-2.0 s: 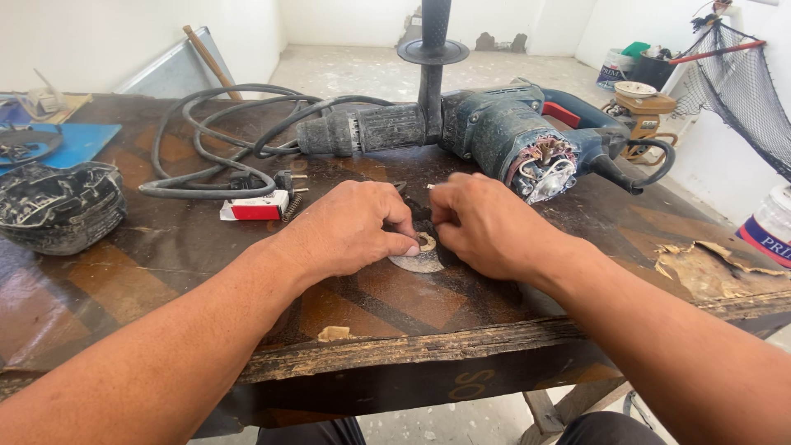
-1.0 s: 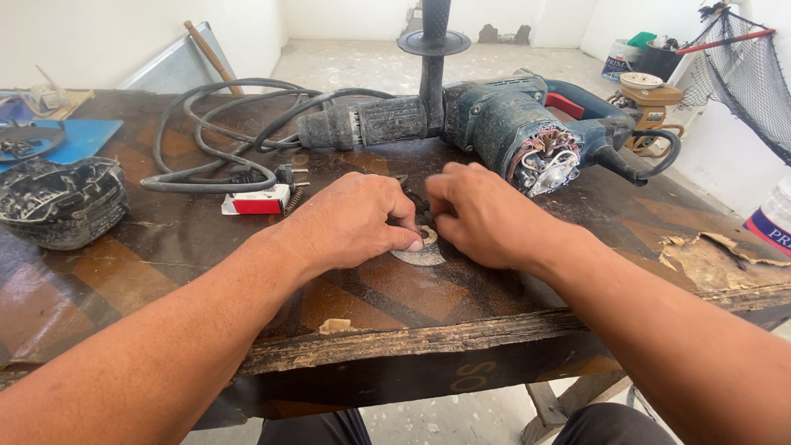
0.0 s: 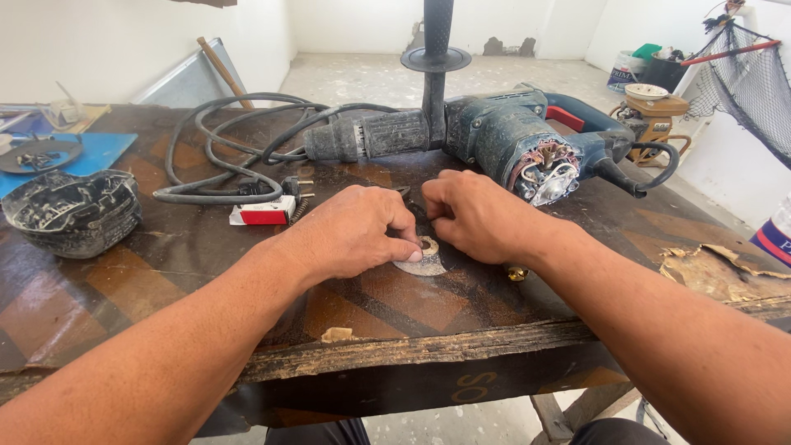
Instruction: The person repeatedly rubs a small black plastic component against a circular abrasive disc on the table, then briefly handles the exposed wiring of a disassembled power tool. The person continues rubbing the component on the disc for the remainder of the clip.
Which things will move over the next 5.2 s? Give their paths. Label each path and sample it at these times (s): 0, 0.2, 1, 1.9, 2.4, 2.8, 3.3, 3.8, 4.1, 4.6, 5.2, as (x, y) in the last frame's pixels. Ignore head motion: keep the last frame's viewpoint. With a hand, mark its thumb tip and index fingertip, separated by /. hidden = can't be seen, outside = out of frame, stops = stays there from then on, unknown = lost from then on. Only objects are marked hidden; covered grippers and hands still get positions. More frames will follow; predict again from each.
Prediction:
small black carbon brush with wire lead: hidden (444, 246) hidden hidden hidden (441, 239) (447, 174) (458, 179) (459, 177) (474, 184) (474, 195)
left hand: (417, 260)/(410, 253) (415, 262)/(408, 253) (416, 257)/(409, 251) (419, 254)/(413, 249) (418, 255)/(413, 248) (416, 257)/(410, 253) (430, 202)/(429, 189) (442, 187)/(451, 172) (444, 184)/(452, 165) (383, 212)/(387, 204) (398, 224)/(395, 212)
right hand: (437, 225)/(444, 218) (462, 258)/(465, 248) (440, 228)/(447, 221) (444, 225)/(448, 217) (436, 223)/(440, 215) (460, 251)/(465, 243) (459, 169)/(457, 169) (490, 166)/(488, 183) (494, 176)/(486, 187) (496, 178)/(497, 190) (492, 197)/(492, 196)

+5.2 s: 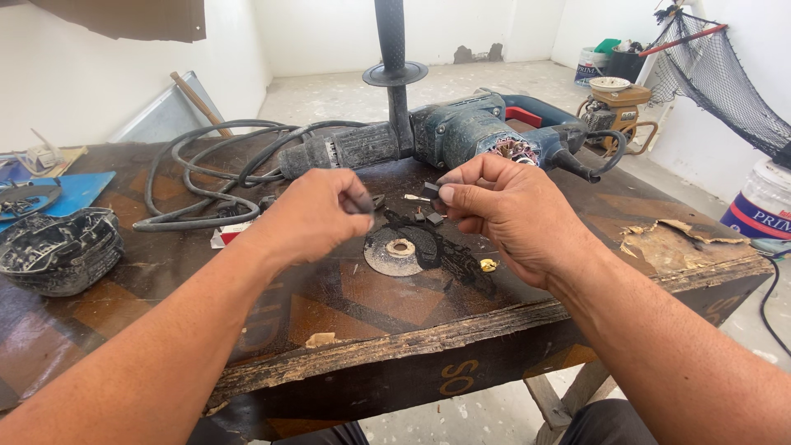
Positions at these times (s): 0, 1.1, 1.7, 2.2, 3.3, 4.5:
small black carbon brush with wire lead: (431, 190) (425, 166) (426, 175) (423, 175) (412, 176) (413, 170)
left hand: (368, 225)/(364, 215) (420, 186)/(407, 165) (417, 194)/(411, 178) (415, 194)/(409, 180) (404, 192)/(399, 182) (381, 189)/(377, 184)
right hand: (447, 191)/(448, 190) (436, 185)/(432, 178) (434, 192)/(429, 190) (432, 193)/(427, 191) (420, 186)/(416, 192) (427, 167)/(420, 181)

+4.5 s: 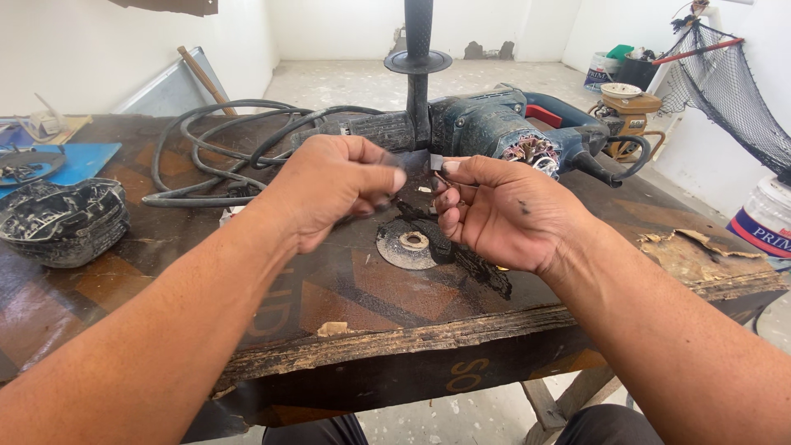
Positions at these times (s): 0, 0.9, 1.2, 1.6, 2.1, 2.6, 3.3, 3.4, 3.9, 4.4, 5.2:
small black carbon brush with wire lead: (436, 162) (449, 162) (455, 164) (441, 176) (441, 217) (438, 235) (433, 232) (424, 220) hidden hidden hidden
left hand: (403, 179)/(398, 174) (437, 172)/(445, 146) (435, 171)/(443, 156) (434, 186)/(442, 163) (414, 213)/(416, 197) (406, 249)/(402, 235) (401, 246)/(401, 232) (406, 247)/(404, 236) (410, 266)/(399, 240) stops
right hand: (452, 159)/(444, 173) (474, 158)/(475, 171) (483, 154)/(475, 168) (463, 170)/(464, 177) (449, 218)/(448, 219) (445, 237)/(448, 230) (440, 234)/(451, 230) (432, 220)/(437, 217) (432, 223)/(438, 219) (431, 222)/(438, 217) (446, 239)/(452, 232)

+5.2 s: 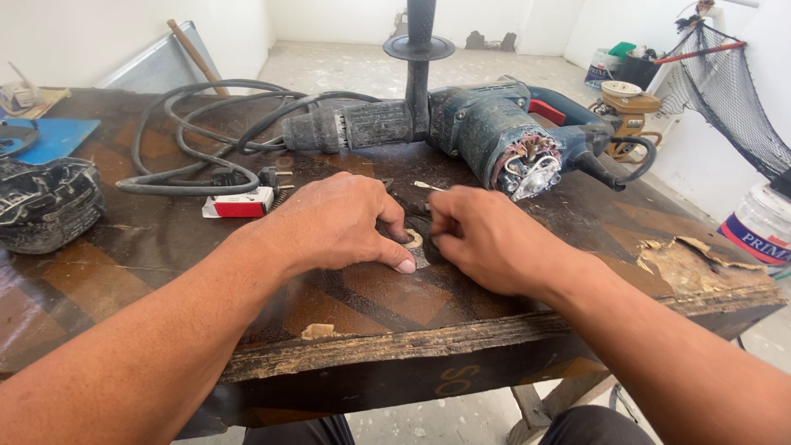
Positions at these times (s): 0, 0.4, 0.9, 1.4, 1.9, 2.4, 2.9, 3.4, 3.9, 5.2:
right hand: (445, 243)/(452, 236) (429, 222)/(435, 217) (430, 225)/(437, 220) (433, 228)/(440, 222) (438, 225)/(443, 218) (434, 225)/(440, 218) (429, 220)/(435, 212) (424, 222)/(434, 212) (428, 224)/(437, 216) (436, 228)/(444, 219)

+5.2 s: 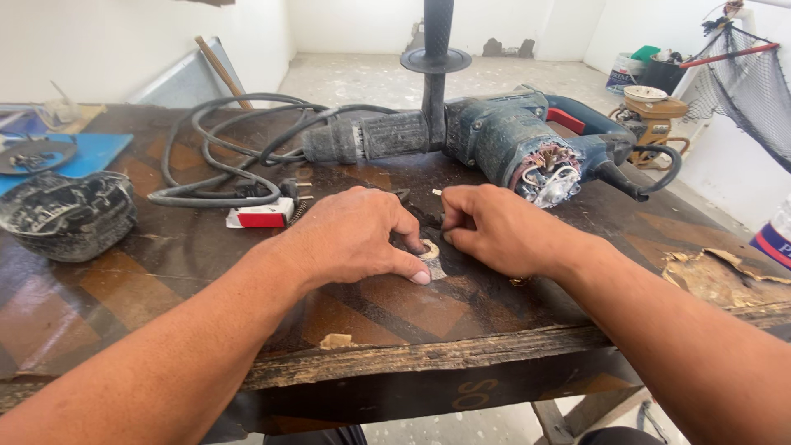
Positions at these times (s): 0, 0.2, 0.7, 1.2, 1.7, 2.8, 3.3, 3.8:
right hand: (452, 239)/(460, 229) (448, 235)/(456, 225) (445, 232)/(454, 224) (441, 232)/(451, 224) (440, 231)/(446, 222) (450, 242)/(457, 231) stops

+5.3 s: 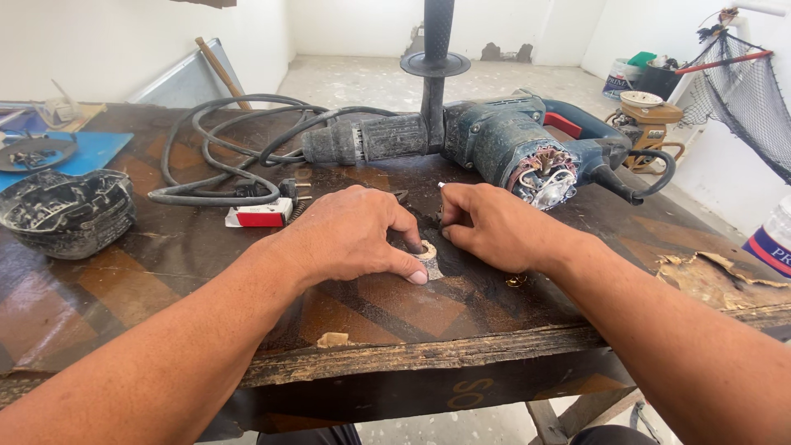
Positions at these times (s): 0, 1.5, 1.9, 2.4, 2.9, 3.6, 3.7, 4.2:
small black carbon brush with wire lead: (440, 229) hidden hidden hidden hidden (449, 227) (461, 210) (462, 201)
left hand: (421, 286)/(410, 252) (422, 287)/(411, 253) (424, 286)/(414, 251) (423, 287)/(411, 252) (422, 287)/(410, 253) (423, 274)/(412, 253) (428, 249)/(418, 237) (449, 206)/(461, 189)
right hand: (450, 234)/(457, 224) (443, 234)/(451, 225) (443, 231)/(451, 224) (437, 231)/(443, 220) (440, 231)/(444, 220) (458, 229)/(468, 229) (470, 210)/(475, 207) (483, 201)/(486, 201)

